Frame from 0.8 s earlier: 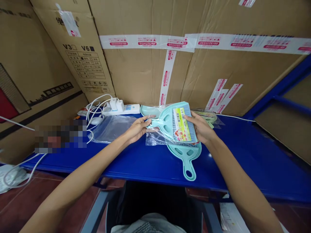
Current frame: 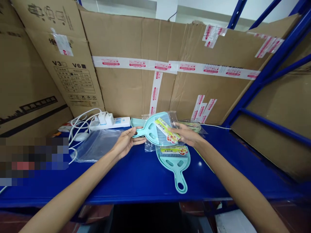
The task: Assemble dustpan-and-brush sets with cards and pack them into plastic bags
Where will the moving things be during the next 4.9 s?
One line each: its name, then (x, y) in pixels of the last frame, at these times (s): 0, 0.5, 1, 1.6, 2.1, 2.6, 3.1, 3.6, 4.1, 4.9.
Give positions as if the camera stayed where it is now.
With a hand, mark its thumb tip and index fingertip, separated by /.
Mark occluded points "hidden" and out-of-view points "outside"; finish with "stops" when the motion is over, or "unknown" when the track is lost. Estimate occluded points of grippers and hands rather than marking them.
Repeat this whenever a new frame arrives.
bagged teal dustpan-and-brush set: (158, 129) (196, 123) (190, 128) stops
teal dustpan-and-brush set with card: (175, 161) (175, 161) (175, 161) (174, 165) (174, 160) (180, 154) (181, 123) (158, 142) (165, 131) (160, 134)
clear plastic bag: (99, 145) (99, 145) (99, 145) (99, 145) (99, 145) (104, 152) (150, 169) (148, 168) (154, 140) (153, 141)
left hand: (139, 128)/(143, 127) (147, 133)/(150, 133) (172, 180)/(175, 173) (150, 157)/(149, 151) (152, 192)/(156, 172) (92, 141)/(94, 141) (151, 144)/(151, 148) (155, 136)/(156, 140) (138, 125)/(141, 125) (140, 132)/(144, 129)
right hand: (168, 128)/(169, 125) (197, 117)/(194, 116) (184, 129)/(180, 129) (176, 167)/(174, 152) (171, 152)/(172, 148) (178, 146)/(180, 143) (181, 117)/(190, 106) (160, 134)/(164, 130) (172, 125)/(179, 114) (165, 136)/(167, 121)

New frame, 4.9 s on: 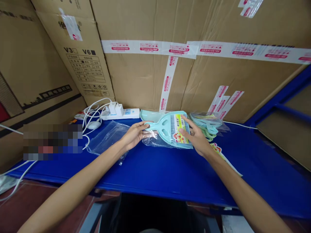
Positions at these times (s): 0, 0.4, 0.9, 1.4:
clear plastic bag: (163, 136) (164, 135) (169, 132) (168, 130)
left hand: (149, 125)/(154, 122) (147, 123)/(149, 125) (143, 120)/(144, 121) (143, 120)/(144, 121)
right hand: (178, 131)/(180, 116) (186, 124)/(189, 114) (184, 128)/(182, 121) (184, 130)/(185, 124)

